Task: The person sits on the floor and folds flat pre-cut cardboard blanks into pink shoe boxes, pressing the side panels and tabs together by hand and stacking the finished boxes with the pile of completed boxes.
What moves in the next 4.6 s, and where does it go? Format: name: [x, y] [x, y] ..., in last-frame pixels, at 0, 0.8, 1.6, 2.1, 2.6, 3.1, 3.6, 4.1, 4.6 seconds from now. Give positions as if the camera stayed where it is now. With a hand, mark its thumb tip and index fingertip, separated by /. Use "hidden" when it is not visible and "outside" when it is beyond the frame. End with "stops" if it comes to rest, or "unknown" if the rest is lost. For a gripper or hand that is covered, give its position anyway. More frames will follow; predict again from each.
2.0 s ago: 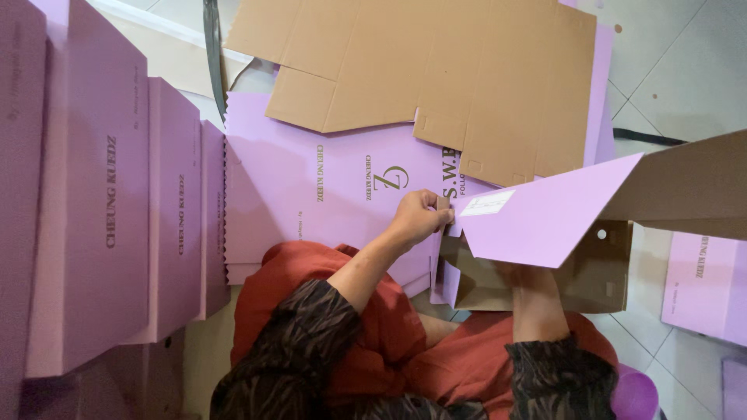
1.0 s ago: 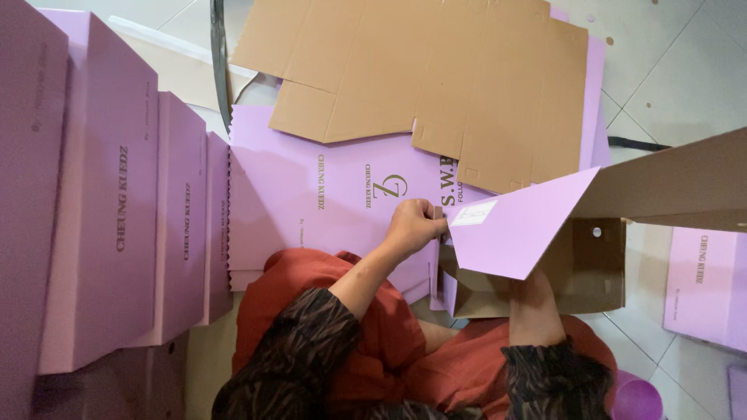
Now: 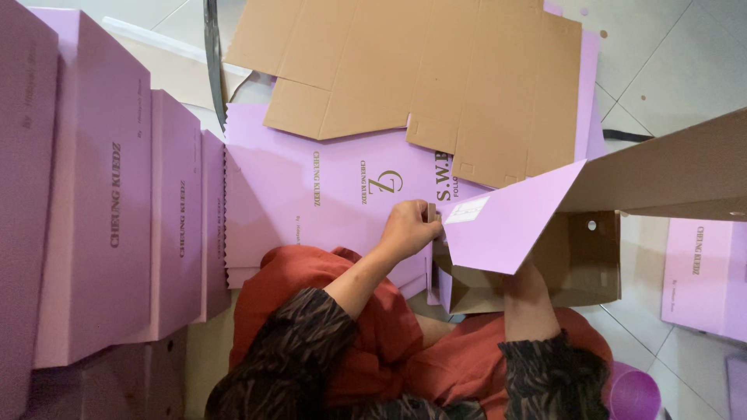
partly folded pink cardboard shoe box: [578, 208] [572, 207] [566, 203] [562, 195] [561, 198] [559, 207] [560, 201] [558, 198] [556, 188]
left hand: [437, 224]/[432, 223] [429, 220]/[423, 230] [426, 215]/[419, 219] [428, 233]/[416, 211] [430, 217]/[422, 212] [430, 216]/[421, 211] [431, 214]/[423, 211] [422, 207]/[416, 208] [423, 206]/[417, 209]

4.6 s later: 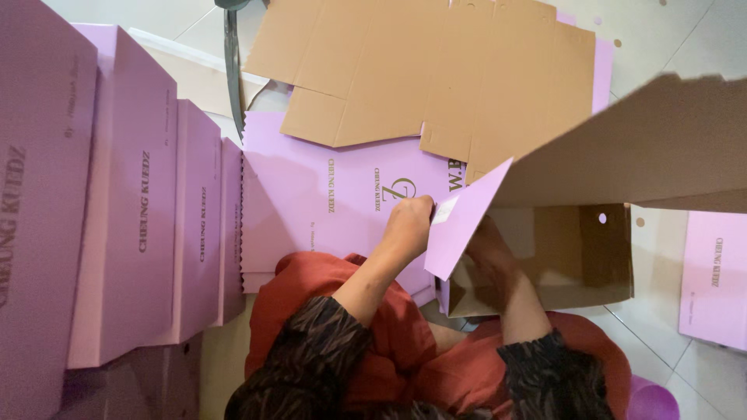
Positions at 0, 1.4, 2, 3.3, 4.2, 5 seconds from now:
partly folded pink cardboard shoe box: [570, 196] [569, 202] [571, 198] [573, 196] [577, 184] [581, 177]
left hand: [435, 213]/[428, 215] [431, 216]/[425, 211] [436, 218]/[428, 207] [432, 213]/[431, 206] [431, 203]/[426, 196] [426, 217]/[426, 205]
right hand: [451, 218]/[444, 215] [447, 215]/[447, 203] [447, 206]/[441, 205] [450, 219]/[449, 217] [450, 221]/[448, 205] [433, 221]/[427, 217]

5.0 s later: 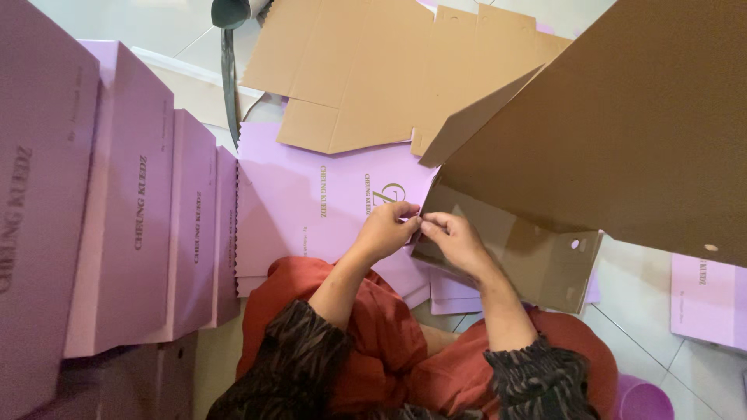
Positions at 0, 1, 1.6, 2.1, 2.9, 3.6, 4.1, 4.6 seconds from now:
left hand: [418, 222]/[418, 211] [412, 210]/[412, 210] [408, 210]/[412, 209] [411, 212]/[415, 211] [418, 221]/[415, 208] [420, 231]/[420, 212] stops
right hand: [425, 226]/[419, 223] [426, 225]/[424, 222] [429, 225]/[428, 223] [430, 227]/[428, 225] [434, 233]/[430, 229] [429, 239]/[428, 236] [434, 238]/[434, 236] [440, 235]/[438, 235]

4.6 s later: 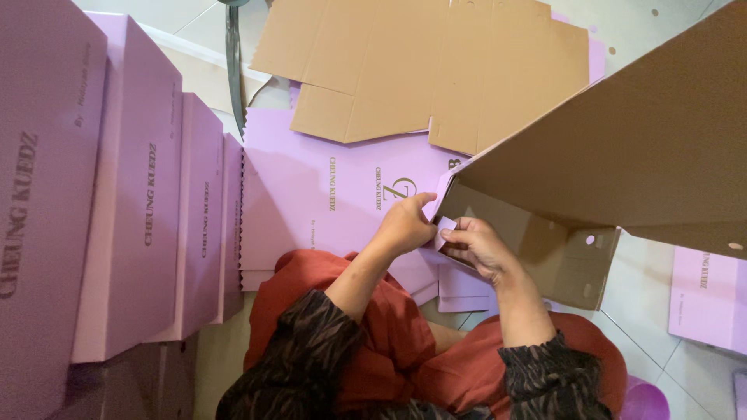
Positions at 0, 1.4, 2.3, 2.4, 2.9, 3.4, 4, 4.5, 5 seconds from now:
right hand: [445, 230]/[443, 230] [439, 245]/[434, 232] [449, 232]/[445, 226] [448, 230]/[446, 224] [450, 232]/[448, 226] [447, 227]/[446, 226] [443, 222]/[440, 220] [444, 226]/[446, 210] [448, 226]/[450, 209]

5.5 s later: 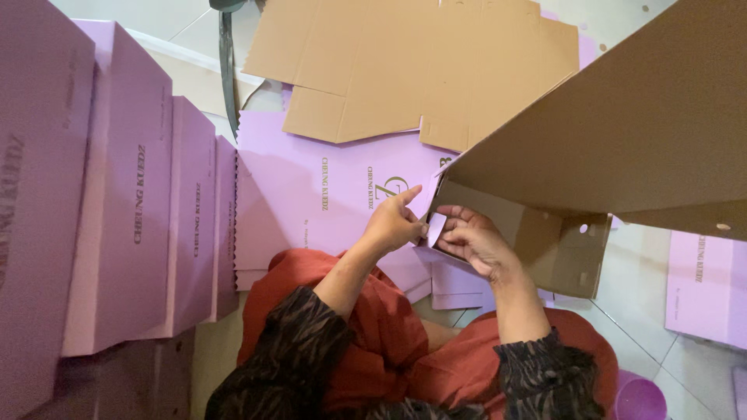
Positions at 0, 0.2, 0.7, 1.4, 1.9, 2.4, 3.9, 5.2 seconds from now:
partly folded pink cardboard shoe box: [570, 175] [570, 175] [572, 172] [568, 170] [570, 168] [570, 173] [572, 191] [569, 185]
left hand: [422, 231]/[418, 187] [422, 231]/[417, 187] [428, 223]/[424, 193] [423, 222]/[423, 190] [423, 223]/[424, 189] [422, 218]/[423, 188] [425, 218]/[416, 207] [423, 219]/[420, 204]
right hand: [445, 231]/[440, 212] [440, 234]/[439, 210] [439, 229]/[441, 206] [435, 226]/[437, 200] [434, 224]/[436, 200] [430, 217]/[439, 194] [429, 211]/[442, 194] [426, 212]/[426, 218]

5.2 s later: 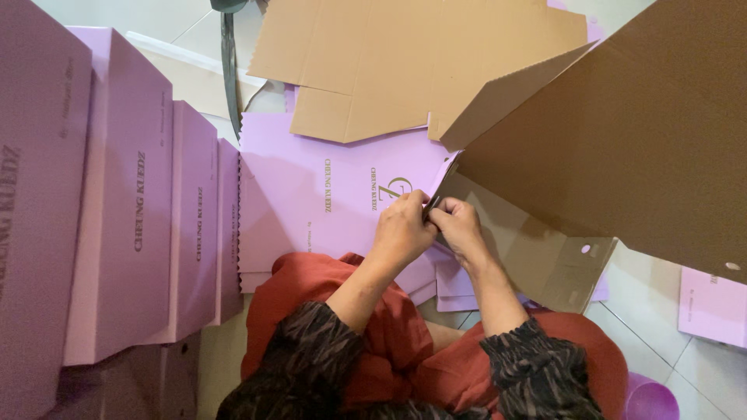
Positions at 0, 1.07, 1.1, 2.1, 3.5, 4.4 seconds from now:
partly folded pink cardboard shoe box: [578, 184] [579, 180] [579, 180] [583, 175] [573, 137] [523, 111]
left hand: [427, 219]/[425, 204] [421, 219]/[421, 197] [421, 219]/[422, 197] [417, 211]/[415, 207] [417, 222]/[408, 210] [369, 137]/[373, 109]
right hand: [431, 212]/[431, 218] [429, 213]/[432, 217] [429, 213]/[431, 216] [427, 210]/[424, 212] [433, 183]/[436, 179] [673, 188]/[658, 172]

